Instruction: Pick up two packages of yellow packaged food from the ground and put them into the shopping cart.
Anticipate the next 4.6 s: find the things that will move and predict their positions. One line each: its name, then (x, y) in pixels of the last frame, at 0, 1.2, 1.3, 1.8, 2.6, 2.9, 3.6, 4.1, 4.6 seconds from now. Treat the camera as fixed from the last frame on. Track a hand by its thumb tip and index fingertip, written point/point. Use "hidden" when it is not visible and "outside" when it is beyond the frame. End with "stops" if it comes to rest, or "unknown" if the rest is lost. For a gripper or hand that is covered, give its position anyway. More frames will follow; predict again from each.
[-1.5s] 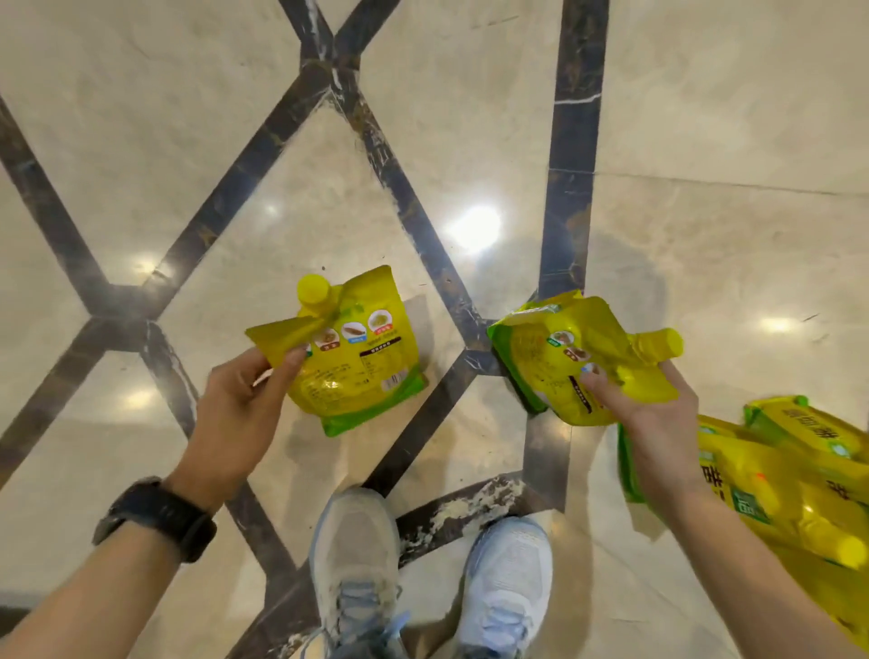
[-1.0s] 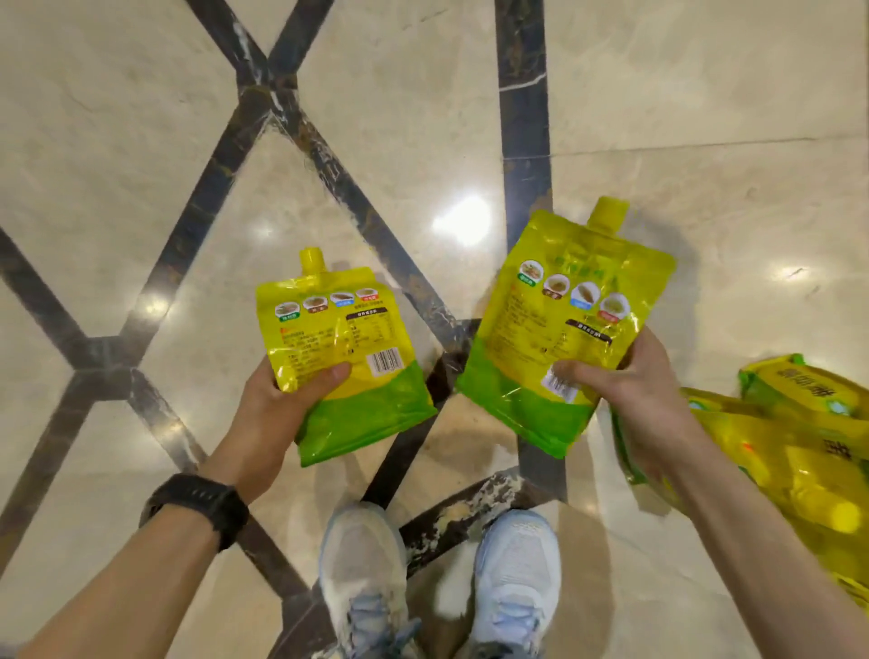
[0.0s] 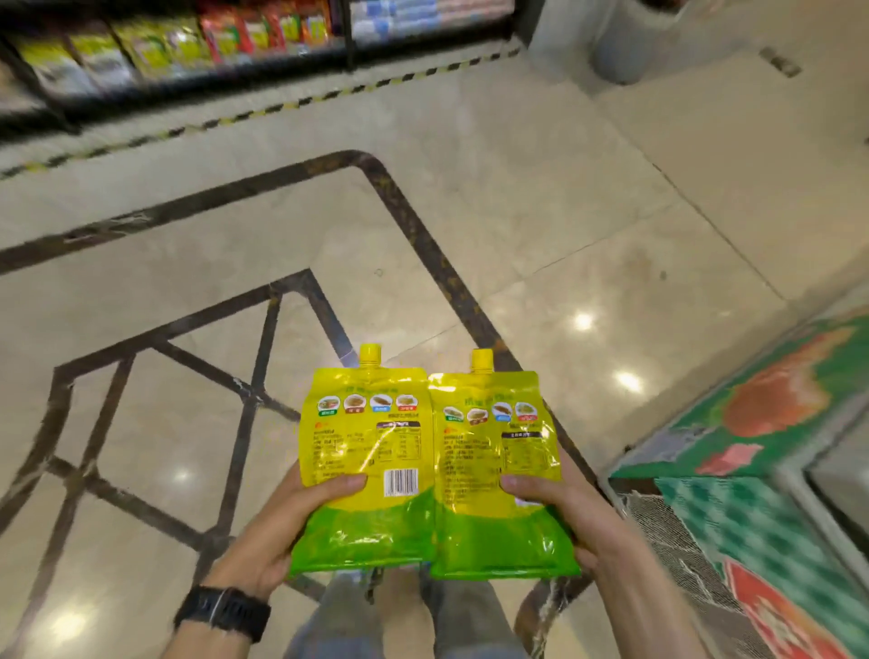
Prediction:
yellow soybean paste pouch: (367, 466) outside outside hidden hidden hidden hidden hidden hidden
left hand: (367, 525)/(377, 455) outside unknown

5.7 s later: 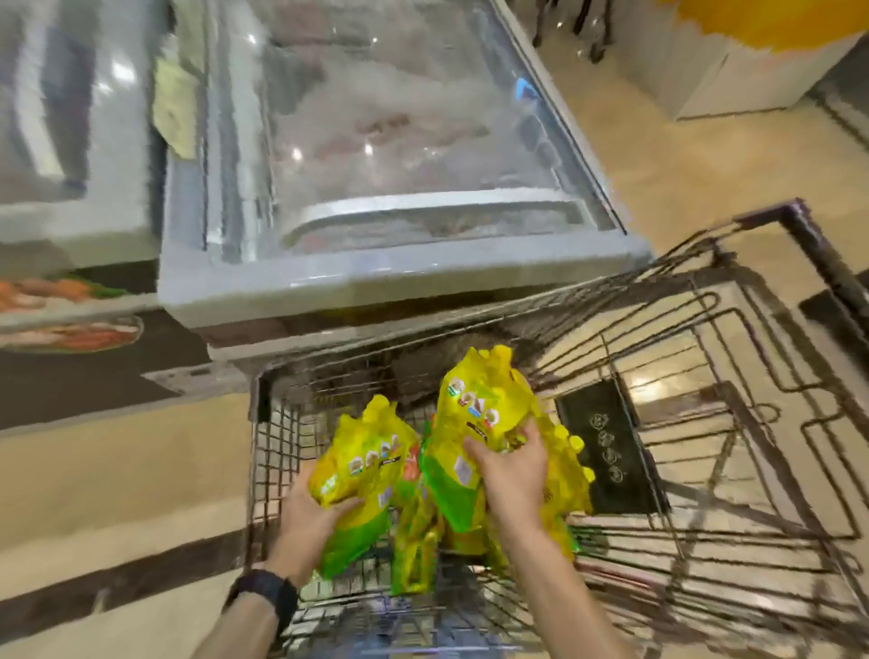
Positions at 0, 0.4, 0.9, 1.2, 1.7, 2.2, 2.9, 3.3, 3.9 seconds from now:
yellow soybean paste pouch: (360, 482) (394, 490) (394, 491) (402, 564) hidden hidden hidden hidden hidden
yellow soybean paste pouch: (472, 428) (428, 392) (431, 403) (456, 435) hidden hidden hidden hidden hidden
left hand: (374, 502)/(340, 465) (402, 500)/(379, 486) (396, 532)/(361, 489) (398, 618)/(358, 585) outside unknown
right hand: (456, 434)/(494, 416) (430, 415)/(442, 398) (443, 422)/(452, 389) (450, 487)/(437, 417) outside unknown

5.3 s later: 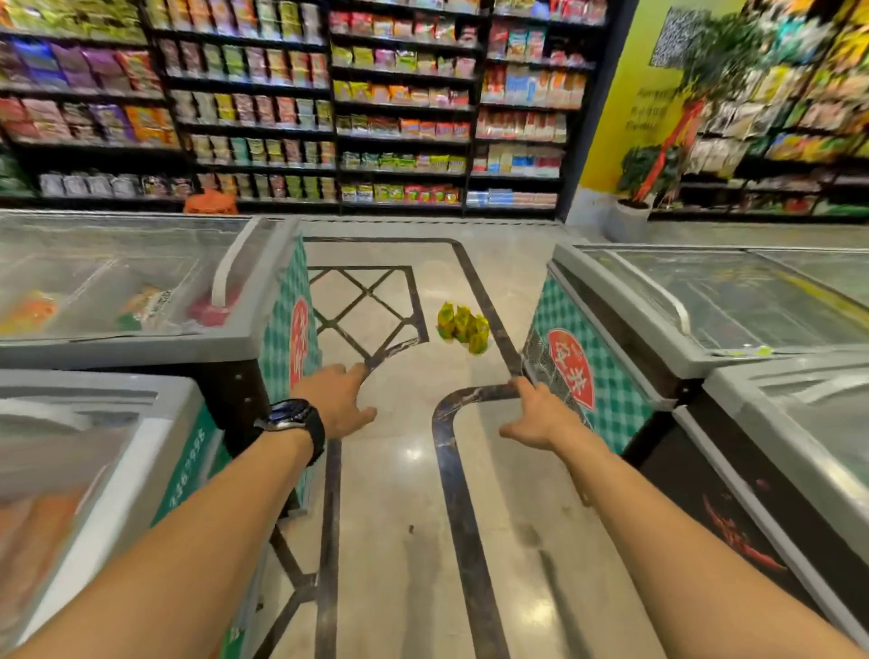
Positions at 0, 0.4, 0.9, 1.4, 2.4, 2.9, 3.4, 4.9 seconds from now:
yellow soybean paste pouch: (447, 322) (447, 322) (447, 322) (447, 322) (447, 322) (447, 322) (438, 318) (452, 196)
yellow soybean paste pouch: (463, 327) (463, 327) (463, 327) (463, 327) (463, 327) (461, 327) (457, 325) (445, 213)
left hand: (380, 408)/(367, 368) (397, 305)/(389, 286) (405, 241)/(398, 231) (417, 228)/(416, 224) (436, 303)/(445, 297) (444, 317)/(449, 314) (438, 313)/(442, 315) (450, 178)/(460, 201)
right hand: (499, 429)/(513, 379) (477, 325)/(491, 304) (457, 263)/(469, 253) (454, 248)/(467, 248) (457, 313)/(471, 315) (458, 320)/(467, 319) (452, 317)/(460, 317) (441, 186)/(453, 211)

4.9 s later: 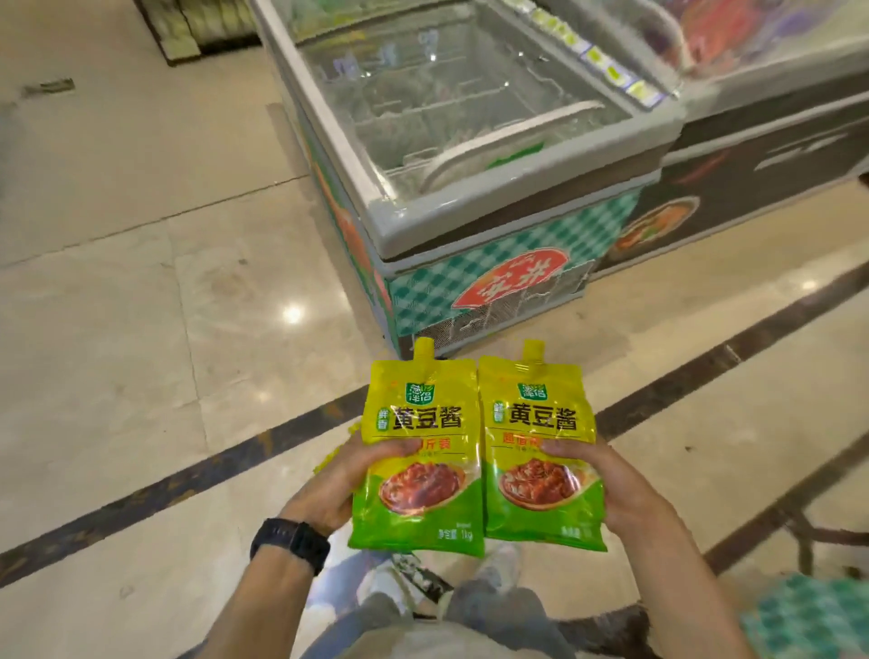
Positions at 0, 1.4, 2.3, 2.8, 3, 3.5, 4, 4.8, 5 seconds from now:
yellow soybean paste pouch: (421, 455) outside outside outside outside outside outside outside outside
yellow soybean paste pouch: (540, 451) outside outside outside outside outside outside outside outside
left hand: (430, 454)/(430, 424) outside outside outside outside outside outside outside outside
right hand: (542, 466)/(520, 426) outside outside outside outside outside outside outside outside

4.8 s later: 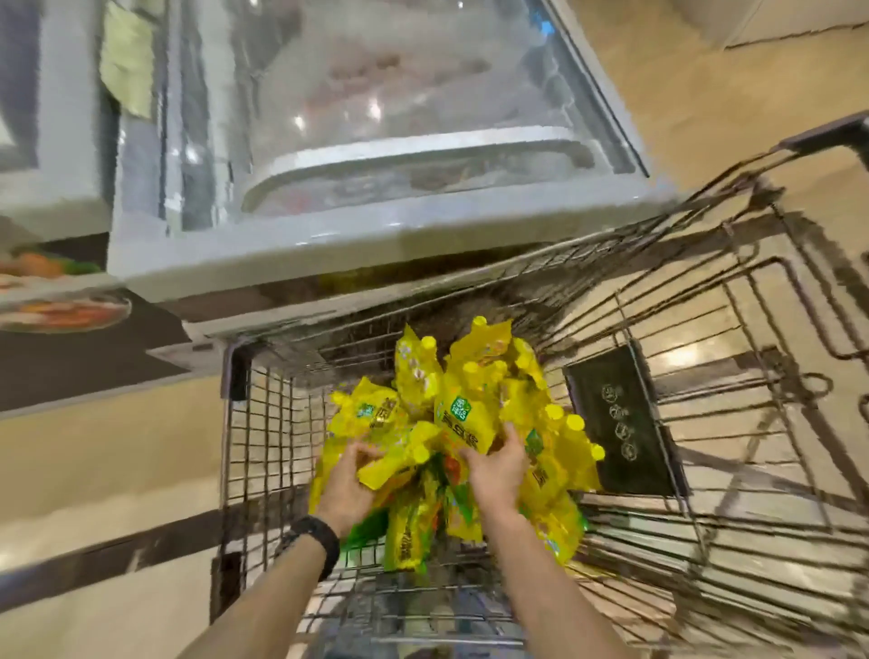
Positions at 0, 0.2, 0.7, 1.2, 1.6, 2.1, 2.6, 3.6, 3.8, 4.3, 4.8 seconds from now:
yellow soybean paste pouch: (387, 469) (390, 466) (381, 496) hidden hidden hidden hidden hidden hidden hidden hidden
left hand: (398, 485)/(381, 458) (401, 495)/(372, 463) (356, 514)/(292, 462) unknown
right hand: (454, 445)/(488, 423) (459, 437)/(482, 419) (436, 419)/(452, 343) outside unknown

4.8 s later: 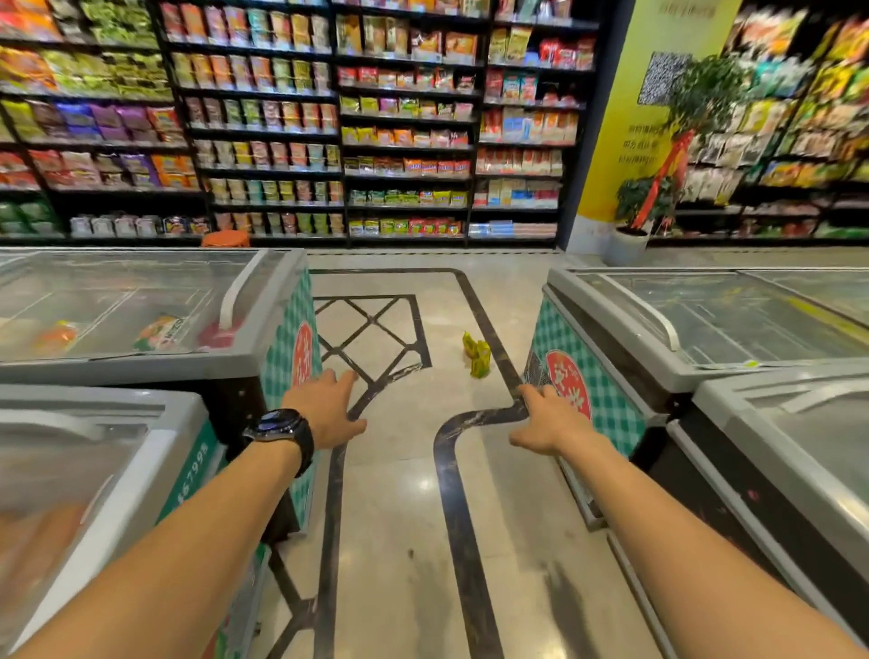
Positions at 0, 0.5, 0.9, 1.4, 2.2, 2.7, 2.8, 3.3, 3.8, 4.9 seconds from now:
yellow soybean paste pouch: (472, 348) (472, 348) (472, 348) (472, 348) (472, 348) (472, 348) (472, 348) (474, 344) (481, 296) (479, 233)
yellow soybean paste pouch: (481, 363) (481, 363) (481, 363) (481, 363) (481, 363) (481, 363) (481, 363) (486, 357) (488, 309) (456, 232)
left hand: (368, 420)/(354, 375) (398, 310)/(392, 291) (401, 265)/(396, 253) (414, 246)/(413, 240) (463, 269)/(464, 269) (454, 326)/(461, 323) (455, 335)/(464, 330) (474, 338)/(475, 341) (483, 287)/(484, 297) (476, 214)/(483, 233)
right hand: (506, 439)/(518, 388) (477, 328)/(495, 309) (459, 284)/(471, 273) (461, 260)/(475, 256) (484, 283)/(499, 288) (470, 337)/(487, 343) (469, 346)/(486, 352) (480, 355)/(488, 354) (486, 297)/(492, 313) (451, 216)/(461, 236)

